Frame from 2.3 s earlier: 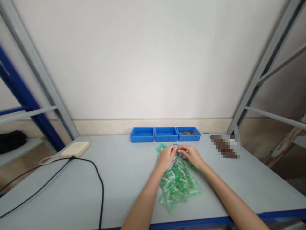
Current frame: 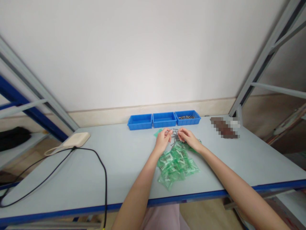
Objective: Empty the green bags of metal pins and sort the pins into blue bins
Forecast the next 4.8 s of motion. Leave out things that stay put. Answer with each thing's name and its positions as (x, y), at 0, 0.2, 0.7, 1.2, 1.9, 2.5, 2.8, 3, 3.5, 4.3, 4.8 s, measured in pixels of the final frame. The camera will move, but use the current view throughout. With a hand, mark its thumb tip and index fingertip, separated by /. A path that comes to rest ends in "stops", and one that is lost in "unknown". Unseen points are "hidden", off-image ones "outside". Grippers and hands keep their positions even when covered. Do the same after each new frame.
metal pin: (175, 132) (174, 132) (175, 133) (188, 115) hidden hidden hidden hidden hidden hidden hidden
left hand: (173, 130)/(172, 135) (173, 130)/(172, 135) (174, 130)/(172, 136) (165, 126)/(168, 133) (166, 127)/(168, 134) (172, 131)/(173, 133) (175, 133)/(174, 139) stops
right hand: (178, 132)/(180, 137) (178, 132)/(179, 139) (178, 133)/(178, 139) (188, 110)/(188, 118) (189, 141)/(190, 142) (181, 132)/(181, 134) (179, 134)/(179, 136) (180, 132)/(179, 134) (181, 130)/(183, 140) stops

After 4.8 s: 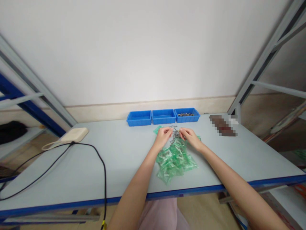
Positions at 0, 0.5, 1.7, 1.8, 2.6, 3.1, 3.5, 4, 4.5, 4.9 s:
metal pin: hidden hidden hidden (185, 134) (175, 132) stops
right hand: (179, 129)/(182, 138) (179, 129)/(183, 139) (185, 137)/(186, 138) (186, 137)/(186, 137) (177, 133)/(177, 134) (180, 128)/(182, 137) stops

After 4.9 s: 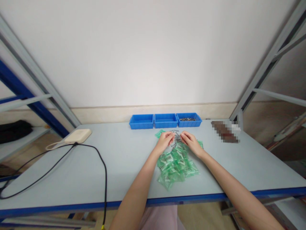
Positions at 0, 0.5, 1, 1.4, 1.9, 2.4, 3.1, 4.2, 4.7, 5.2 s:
metal pin: (178, 135) (178, 136) (187, 118) hidden hidden hidden hidden hidden hidden hidden
metal pin: hidden hidden hidden hidden (173, 142) (178, 135) stops
left hand: (176, 132)/(172, 141) (177, 132)/(173, 141) (169, 128)/(168, 138) (169, 128)/(167, 138) (169, 128)/(168, 138) (177, 134)/(175, 141) (176, 132)/(173, 140) (176, 132)/(173, 141) (177, 132)/(175, 140) (176, 132)/(174, 138)
right hand: (181, 133)/(183, 141) (180, 135)/(181, 141) (188, 117)/(187, 120) (176, 146)/(175, 147) (173, 146)/(174, 147) (181, 136)/(180, 138) (180, 134)/(180, 139) (182, 132)/(183, 140) (182, 133)/(184, 141) (181, 133)/(182, 139)

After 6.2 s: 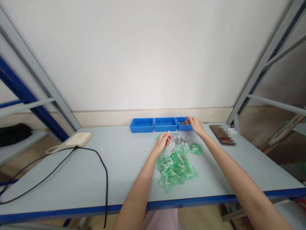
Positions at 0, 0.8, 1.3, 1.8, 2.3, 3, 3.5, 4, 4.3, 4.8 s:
bunch of green bags: (164, 164) (164, 164) (164, 164) (162, 160) (144, 152) stops
small bunch of green bags: (168, 181) (168, 181) (168, 181) (168, 181) (168, 181) (155, 164) (148, 163) stops
bunch of green bags: (183, 166) (183, 166) (183, 166) (184, 165) (194, 166) (195, 166) (198, 164) (201, 163) (199, 162) (167, 147)
left hand: (170, 131)/(172, 140) (171, 133)/(171, 141) (169, 131)/(172, 141) (174, 172)/(168, 150) (151, 156)/(152, 145) (164, 169)/(169, 161) (198, 175)/(195, 157) (202, 179)/(205, 156) (208, 173)/(208, 163) (173, 150)/(182, 147)

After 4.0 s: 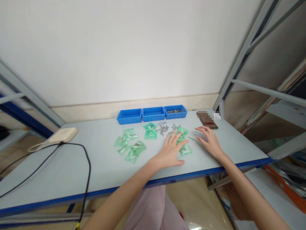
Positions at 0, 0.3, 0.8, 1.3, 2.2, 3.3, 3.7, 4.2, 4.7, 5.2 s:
metal pin: hidden hidden hidden hidden hidden (187, 123) (187, 123) (186, 124) (161, 121) (153, 128)
bunch of green bags: (125, 141) (125, 141) (125, 141) (119, 144) (110, 142) (103, 144) stops
small bunch of green bags: (135, 151) (135, 151) (135, 151) (134, 155) (125, 146) hidden hidden hidden hidden hidden
bunch of green bags: (182, 147) (182, 146) (151, 135) (135, 144) (129, 136) (123, 136) stops
green bag of pins: (150, 127) (150, 127) (150, 127) (150, 127) (142, 132) hidden hidden hidden hidden hidden
left hand: (184, 160)/(187, 141) (190, 155)/(191, 147) (158, 138)/(167, 134) (143, 153)/(144, 139) (142, 143)/(142, 132) (138, 141)/(141, 132) (139, 140)/(140, 131) (133, 138)/(135, 132) (147, 127)/(148, 126) (153, 127)/(151, 134)
right hand: (196, 136)/(194, 129) (195, 137)/(194, 138) (188, 139)/(186, 138) (173, 137)/(174, 125) (181, 135)/(181, 126) (156, 125)/(156, 122) (189, 124)/(190, 124) (187, 123)/(188, 124) (163, 122)/(162, 122) (155, 128)/(153, 127)

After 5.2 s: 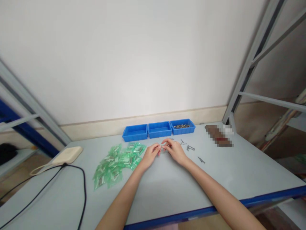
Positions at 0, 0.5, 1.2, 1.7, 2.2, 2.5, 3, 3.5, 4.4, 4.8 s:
metal pin: (162, 146) (162, 148) (163, 147) (161, 148) (161, 149) (160, 149) (153, 125) hidden hidden hidden
metal pin: (201, 160) (201, 160) (201, 160) (201, 160) (201, 160) (201, 160) (201, 160) (201, 160) (166, 149) (163, 148)
left hand: (161, 145)/(159, 153) (162, 145)/(161, 153) (162, 145)/(160, 154) (161, 145)/(158, 155) (161, 145)/(158, 155) (161, 145)/(160, 153) (150, 140)/(154, 149) (157, 142)/(160, 152) (162, 148)/(164, 154) (162, 147)/(162, 154)
right hand: (163, 146)/(161, 144) (163, 146)/(164, 149) (163, 144)/(167, 151) (163, 144)/(168, 151) (162, 145)/(168, 152) (162, 144)/(166, 152) (158, 121)/(160, 129) (200, 157)/(202, 156) (168, 148)/(167, 149) (164, 147)/(164, 148)

